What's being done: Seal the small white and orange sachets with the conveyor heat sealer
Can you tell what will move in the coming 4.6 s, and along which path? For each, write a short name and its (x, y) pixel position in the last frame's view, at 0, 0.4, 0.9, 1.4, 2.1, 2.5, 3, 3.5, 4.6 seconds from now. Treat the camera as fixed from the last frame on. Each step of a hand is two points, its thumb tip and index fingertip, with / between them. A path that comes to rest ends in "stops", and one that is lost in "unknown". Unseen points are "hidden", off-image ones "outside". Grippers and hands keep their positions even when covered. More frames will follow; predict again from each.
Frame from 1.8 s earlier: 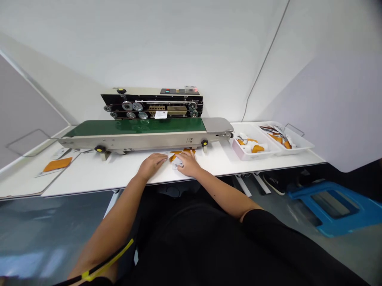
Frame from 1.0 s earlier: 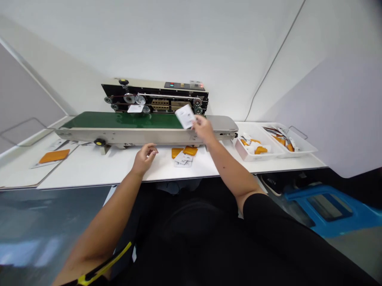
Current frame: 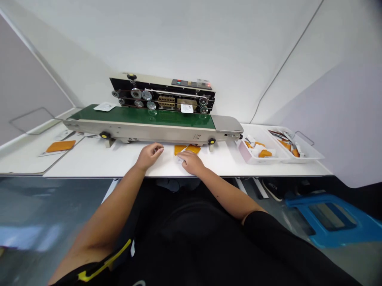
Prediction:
small white sachet: (181, 156) (184, 155) (181, 159) (179, 154) (173, 147) (201, 113) (206, 108) (190, 107) (190, 107)
small white sachet: hidden hidden hidden hidden (180, 158) (180, 158) (180, 158) (178, 158) (193, 125)
small orange sachet: (178, 149) (178, 149) (173, 157) (172, 151) (171, 153) stops
left hand: (162, 149)/(163, 149) (164, 150)/(164, 150) (172, 164)/(176, 153) (173, 159)/(175, 155) (166, 152)/(166, 154) (169, 154)/(169, 150) (168, 152)/(167, 150) (167, 151)/(167, 149) (171, 159)/(172, 150)
right hand: (184, 162)/(175, 157) (184, 163)/(175, 160) (185, 164)/(176, 153) (186, 155)/(182, 154) (177, 149)/(178, 145) (200, 117)/(199, 116) (210, 106)/(210, 109) (177, 165)/(174, 155) (193, 127)/(194, 126)

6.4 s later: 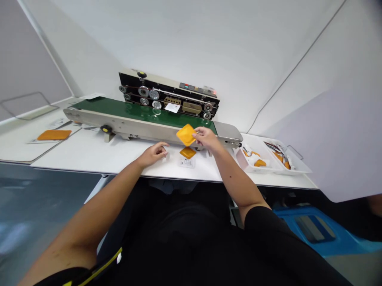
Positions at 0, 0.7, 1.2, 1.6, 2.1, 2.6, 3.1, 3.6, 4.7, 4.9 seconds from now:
small orange sachet: (187, 134) (216, 115) (201, 112) (183, 111) (183, 111) (183, 111) (183, 111) (183, 111) hidden hidden
small orange sachet: (187, 153) (187, 153) (187, 153) (185, 153) (182, 153) (185, 153) (202, 129) (216, 115) (197, 109) (197, 109)
small white sachet: (187, 162) (187, 162) (187, 162) (187, 162) (187, 162) (187, 162) (187, 162) (187, 162) (188, 163) (185, 171)
left hand: (168, 153)/(168, 147) (168, 152)/(168, 147) (168, 153)/(169, 150) (169, 154)/(169, 152) stops
right hand: (191, 135)/(192, 135) (216, 119)/(218, 117) (205, 113)/(210, 113) (178, 156)/(178, 154) (179, 160)/(183, 148) (186, 156)/(184, 153) (202, 133)/(207, 131) (218, 117)/(222, 118) (177, 174)/(179, 159) (178, 180)/(174, 167)

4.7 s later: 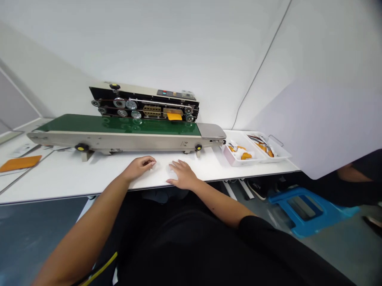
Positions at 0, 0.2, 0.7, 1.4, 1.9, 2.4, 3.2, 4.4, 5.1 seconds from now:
small white sachet: (174, 169) (173, 178) (193, 156) (198, 118) (182, 117) (182, 117) (182, 117) hidden hidden
bunch of white and orange sachets: hidden hidden hidden hidden hidden (243, 152) (244, 157) (249, 131) (166, 165)
left hand: (156, 163)/(155, 164) (156, 163)/(155, 164) (156, 163)/(156, 163) (156, 162)/(155, 164) (156, 162)/(155, 163) (157, 161)/(155, 162) (157, 159)/(155, 161) (159, 165)/(157, 165) (162, 173)/(163, 161)
right hand: (166, 182)/(167, 167) (168, 188)/(163, 176) (187, 158)/(187, 160) (198, 119)/(200, 118) (208, 116)/(209, 115) (246, 157)/(243, 145) (243, 160)/(239, 152) (250, 128)/(253, 128) (166, 173)/(163, 165)

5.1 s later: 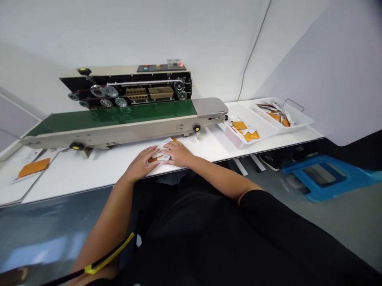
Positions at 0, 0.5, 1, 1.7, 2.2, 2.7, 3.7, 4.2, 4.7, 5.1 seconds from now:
small white sachet: hidden (151, 160) (136, 157) (148, 160) (182, 91) (12, 113) stops
small orange sachet: hidden hidden (148, 157) (148, 157) (148, 157) (149, 158) (132, 156) (140, 158) (177, 94) (181, 92)
left hand: (159, 162)/(159, 149) (157, 162)/(159, 155) (133, 155)/(139, 154) (143, 160)/(144, 160) (142, 158)/(144, 156) (157, 164)/(156, 151) (140, 156)/(139, 156) (149, 161)/(149, 159) (149, 160)/(149, 156) (153, 162)/(153, 155)
right hand: (164, 162)/(160, 153) (166, 160)/(161, 153) (166, 161)/(161, 153) (159, 157)/(154, 155) (194, 96)/(192, 95) (171, 126)/(167, 121) (162, 160)/(159, 149) (159, 152)/(154, 148) (188, 97)/(190, 93) (190, 95)/(191, 93)

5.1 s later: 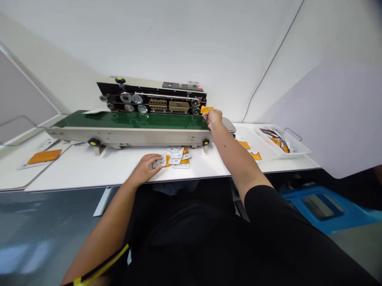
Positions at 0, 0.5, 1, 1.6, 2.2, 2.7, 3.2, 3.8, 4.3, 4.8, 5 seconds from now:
small orange sachet: (207, 110) (114, 104) (114, 104) (114, 104) (114, 104) (114, 104) (114, 104) (114, 104) hidden hidden hidden
small white sachet: (159, 162) (160, 163) (160, 162) (172, 144) (197, 110) (181, 110) (181, 110) (181, 110) (181, 110) (181, 110) hidden
small orange sachet: (167, 160) (167, 160) (167, 160) (167, 160) (167, 160) (164, 173) (162, 163) (165, 164) (163, 164) (173, 138) (207, 105)
left hand: (163, 166)/(163, 160) (163, 168)/(165, 161) (158, 164)/(161, 162) (156, 162)/(155, 161) (160, 164)/(160, 161) (166, 183)/(171, 167) (155, 161)/(159, 161) (157, 165)/(158, 165) (158, 163)/(156, 167) (157, 164)/(157, 162) (157, 165)/(158, 164)
right hand: (205, 112)/(207, 110) (181, 139)/(179, 131) (168, 162)/(164, 162) (183, 145)/(180, 143) (201, 112)/(202, 111) (165, 168)/(161, 160) (164, 168)/(163, 162) (168, 165)/(166, 165) (171, 164)/(167, 157) (185, 137)/(187, 135) (212, 112)/(214, 109)

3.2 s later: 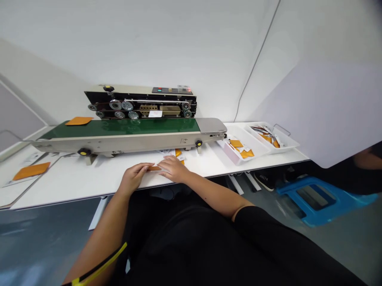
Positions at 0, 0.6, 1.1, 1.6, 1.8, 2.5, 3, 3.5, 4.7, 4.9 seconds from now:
small orange sachet: (154, 168) (158, 169) (156, 168) (161, 142) (192, 109) (61, 124) stops
small white sachet: hidden hidden hidden (170, 164) (170, 164) (170, 164) (170, 165) (161, 163) (197, 113) (191, 113)
small white sachet: hidden hidden hidden (166, 158) (166, 158) (166, 158) (166, 158) (151, 166) (147, 167) (147, 166)
left hand: (149, 167)/(153, 166) (151, 170)/(152, 170) (152, 169)/(151, 172) (151, 170)/(151, 167) (151, 170)/(152, 169) (152, 170)/(152, 172) (153, 172)/(153, 172) (156, 174)/(156, 162) (150, 169)/(148, 168) (150, 168)/(148, 168)
right hand: (159, 173)/(157, 167) (162, 169)/(161, 170) (166, 168)/(161, 161) (177, 140)/(179, 138) (202, 114)/(204, 111) (181, 131)/(179, 128) (172, 167)/(165, 163) (167, 168)/(159, 170) (197, 112)/(203, 108) (192, 111)/(198, 108)

